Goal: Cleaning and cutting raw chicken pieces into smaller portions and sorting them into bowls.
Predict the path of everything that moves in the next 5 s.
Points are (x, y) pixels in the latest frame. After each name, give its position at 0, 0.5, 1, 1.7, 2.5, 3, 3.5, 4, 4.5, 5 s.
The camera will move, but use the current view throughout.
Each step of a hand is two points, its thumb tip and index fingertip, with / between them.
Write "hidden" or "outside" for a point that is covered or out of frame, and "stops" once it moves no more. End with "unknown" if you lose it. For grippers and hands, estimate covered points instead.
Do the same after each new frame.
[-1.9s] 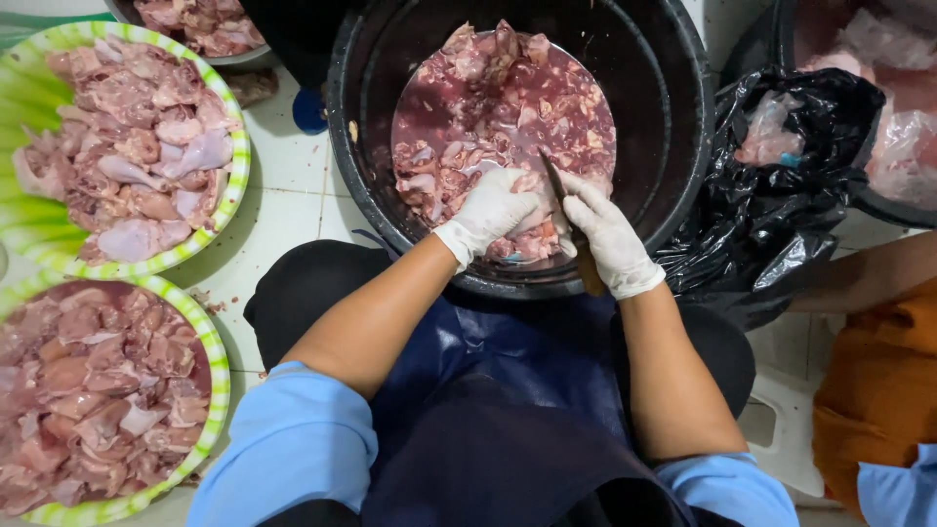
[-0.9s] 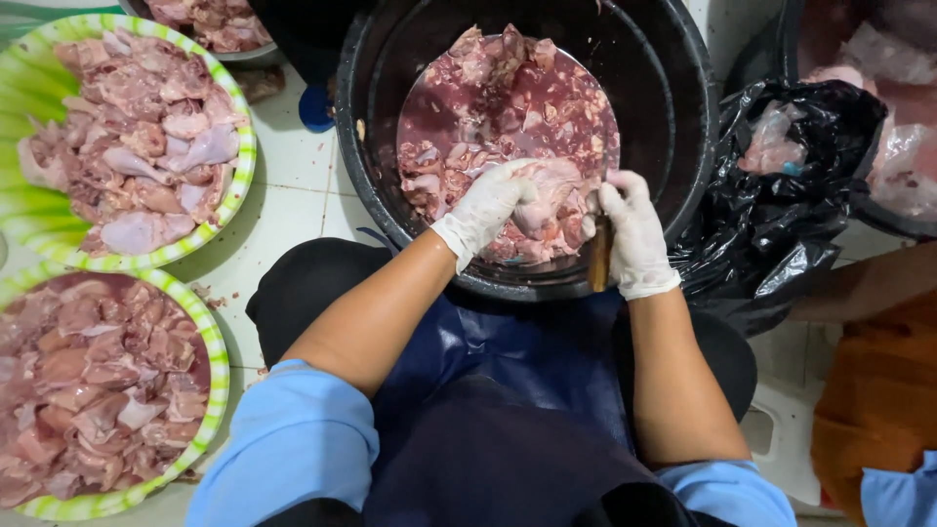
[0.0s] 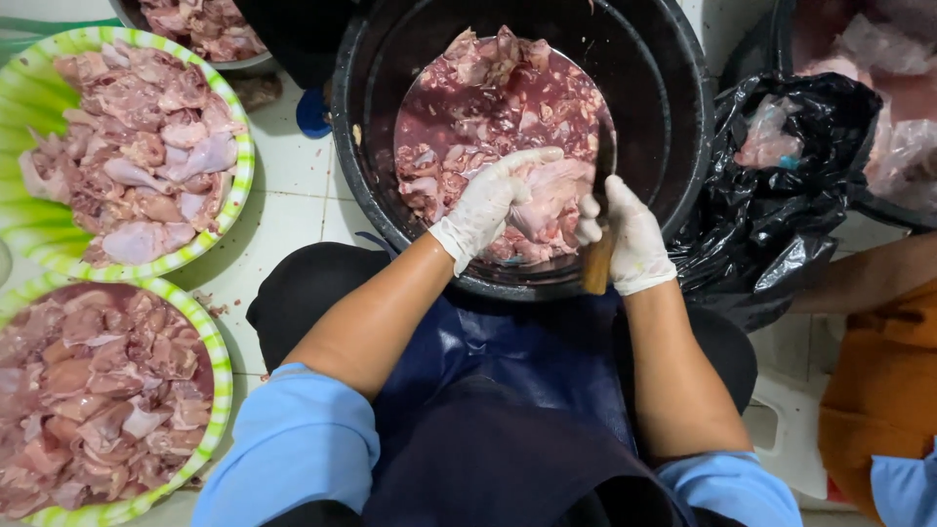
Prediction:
knife with wooden handle: (603, 209) (573, 229) (566, 234) (575, 243) (577, 227) (574, 238) (587, 222) (601, 216) (582, 213) (599, 215)
raw chicken thigh piece with skin: (550, 195) (545, 200) (553, 204) (559, 204) (541, 206) (534, 187) (525, 177) (513, 165) (509, 164) (543, 175)
left hand: (531, 202)/(560, 151) (538, 214)/(561, 161) (558, 216)/(563, 209) (546, 213)/(566, 189) (542, 182)/(548, 163) (529, 159)/(536, 142) (521, 145)/(527, 126) (498, 138)/(503, 128) (487, 133)/(494, 134) (535, 195)/(536, 137)
right hand: (610, 176)/(591, 189) (569, 201)/(564, 181) (552, 225)/(551, 190) (565, 216)/(566, 170) (568, 201)/(568, 163) (574, 205)/(577, 169) (588, 185)/(577, 171) (609, 174)/(585, 174) (598, 180)/(561, 184) (573, 201)/(579, 200)

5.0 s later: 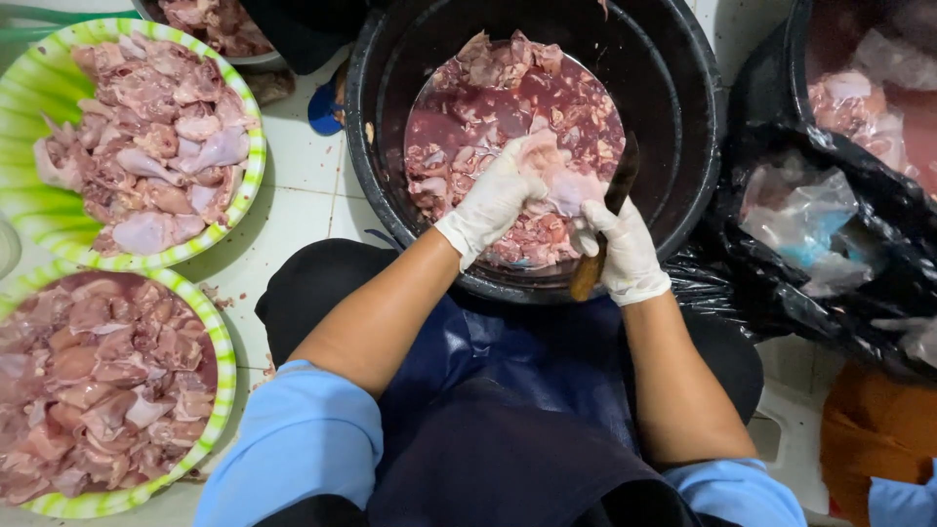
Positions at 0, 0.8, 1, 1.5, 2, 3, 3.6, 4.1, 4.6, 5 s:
knife with wooden handle: (608, 217) (610, 226) (590, 235) (611, 218) (593, 227) (573, 242) (546, 221) (551, 186) (568, 232) (607, 208)
raw chicken thigh piece with skin: (553, 176) (551, 166) (556, 188) (567, 186) (565, 184) (555, 206) (547, 206) (550, 212) (560, 213) (567, 217)
left hand: (545, 195)/(547, 138) (552, 200)/(552, 168) (563, 197)/(563, 179) (564, 171)/(574, 164) (565, 201)/(558, 168) (565, 225)/(568, 201) (545, 209)/(541, 206) (546, 214)/(545, 204) (559, 211)/(558, 194) (557, 214)/(558, 195)
right hand: (583, 203)/(588, 202) (621, 177)/(597, 167) (585, 201)/(575, 175) (626, 178)/(599, 205) (618, 185)/(583, 203) (582, 212)/(579, 170) (545, 212)/(548, 192) (558, 185)/(557, 188) (581, 163)/(574, 187) (628, 161)/(606, 187)

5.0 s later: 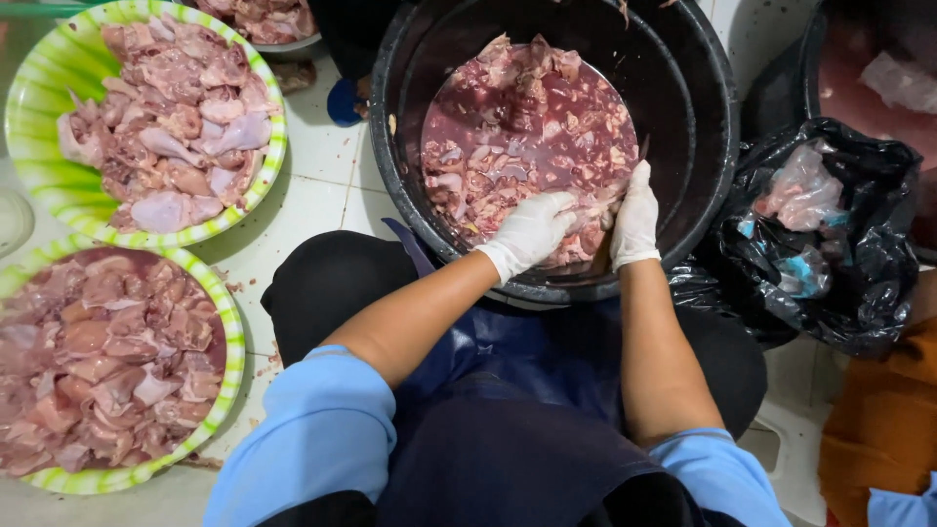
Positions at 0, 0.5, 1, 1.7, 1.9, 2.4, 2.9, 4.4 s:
knife with wooden handle: (622, 209) (620, 218) (594, 244) (580, 231) (629, 224) (604, 266) (610, 263) (670, 195)
raw chicken thigh piece with skin: (583, 217) (545, 199) (537, 213) (541, 201) (533, 192) (500, 155) (160, 349) hidden
left hand: (573, 214)/(574, 195) (533, 207)/(553, 180) (515, 223)/(546, 202) (527, 204)/(546, 188) (520, 193)/(538, 184) (492, 161)/(489, 133) (168, 330)/(169, 335) (449, 196)/(445, 192)
right hand: (645, 164)/(622, 189) (622, 185)/(626, 202) (589, 215)/(574, 193) (573, 198)/(570, 188) (623, 182)/(618, 183) (591, 211)/(599, 198) (595, 214)/(596, 213) (675, 167)/(649, 161)

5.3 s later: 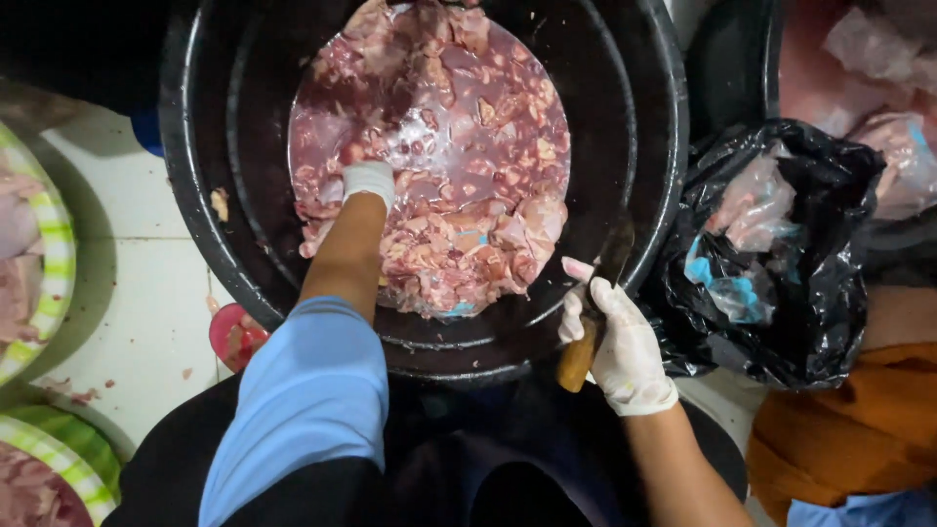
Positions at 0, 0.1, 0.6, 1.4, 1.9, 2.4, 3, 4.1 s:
knife with wooden handle: (597, 300) (596, 299) (603, 340) (530, 343) (527, 308) (495, 314) (484, 346) (472, 306)
raw chicken leg piece with pale skin: hidden hidden (395, 198) (491, 318) (478, 261) (459, 279) (462, 312) (474, 306)
left hand: (404, 177)/(385, 173) (406, 182)/(391, 162) (375, 202)/(388, 184) (469, 317)/(461, 298) (461, 270)/(456, 249) (464, 293)/(469, 265) (475, 299)/(477, 267) (466, 290)/(458, 284)
right hand: (592, 280)/(568, 262) (593, 281)/(569, 261) (599, 306)/(583, 288) (492, 347)/(501, 337) (483, 313)/(499, 302) (472, 316)/(474, 301) (492, 359)/(479, 299) (474, 317)/(477, 280)

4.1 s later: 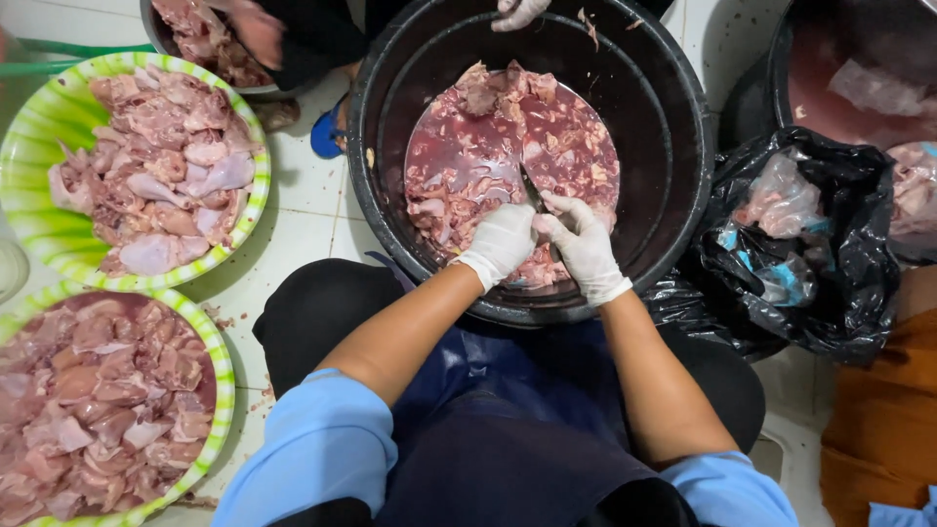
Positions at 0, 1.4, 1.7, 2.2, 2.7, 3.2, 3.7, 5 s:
knife with wooden handle: (539, 209) (564, 219) (583, 227) (576, 216) (627, 203) (588, 218) (616, 203) (596, 233)
raw chicken leg piece with pale skin: (539, 227) (544, 212) (538, 204) (541, 223) (548, 204) (572, 215) (585, 204) (550, 208)
left hand: (533, 226)/(527, 223) (550, 194)/(551, 174) (553, 190)/(555, 168) (553, 218)/(562, 180) (549, 203)/(557, 158) (573, 213)/(595, 195) (542, 225)/(569, 184) (546, 223)/(548, 201)
right hand: (540, 216)/(544, 190) (536, 233)/(563, 175) (559, 231)/(578, 173) (554, 224)/(578, 171) (611, 187)/(616, 178) (562, 196)/(570, 178) (586, 195)/(599, 179) (595, 204)/(582, 182)

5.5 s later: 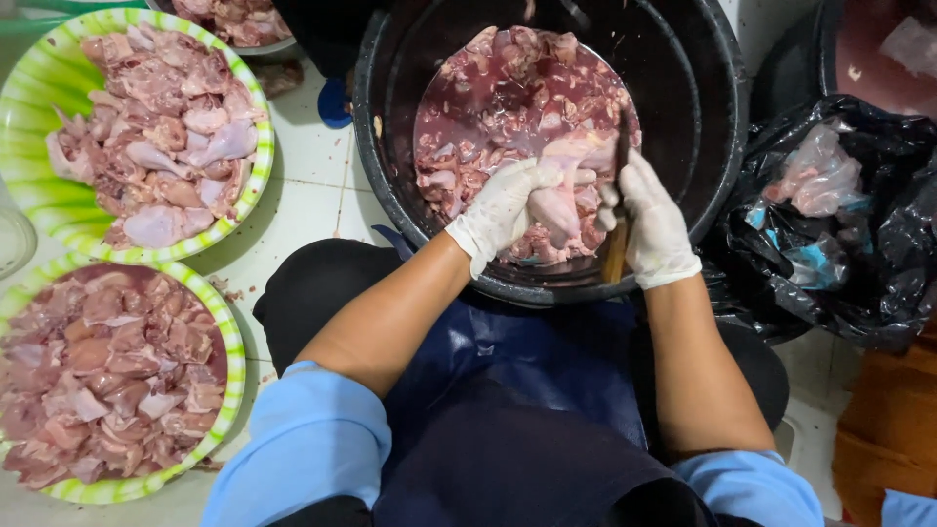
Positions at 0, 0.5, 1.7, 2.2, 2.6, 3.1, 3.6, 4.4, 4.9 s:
knife with wooden handle: (621, 198) (610, 221) (653, 228) (735, 221) (722, 213) (770, 197) (776, 201) (631, 248) (590, 233)
raw chicken leg piece with pale skin: (568, 179) (552, 153) hidden hidden hidden hidden hidden hidden hidden
left hand: (570, 166)/(571, 153) (547, 148)/(552, 148) (400, 137)/(404, 131) (456, 172)/(455, 175) (462, 190)/(456, 186) (529, 151)/(540, 139) (517, 166)/(514, 155) (553, 157)/(547, 137) (545, 210)/(552, 144)
right hand: (627, 164)/(616, 151) (604, 201)/(614, 150) (679, 193)/(636, 190) (785, 196)/(733, 179) (767, 184)/(709, 173) (815, 170)/(773, 173) (816, 177)/(776, 180) (665, 201)/(621, 211) (619, 191)/(585, 213)

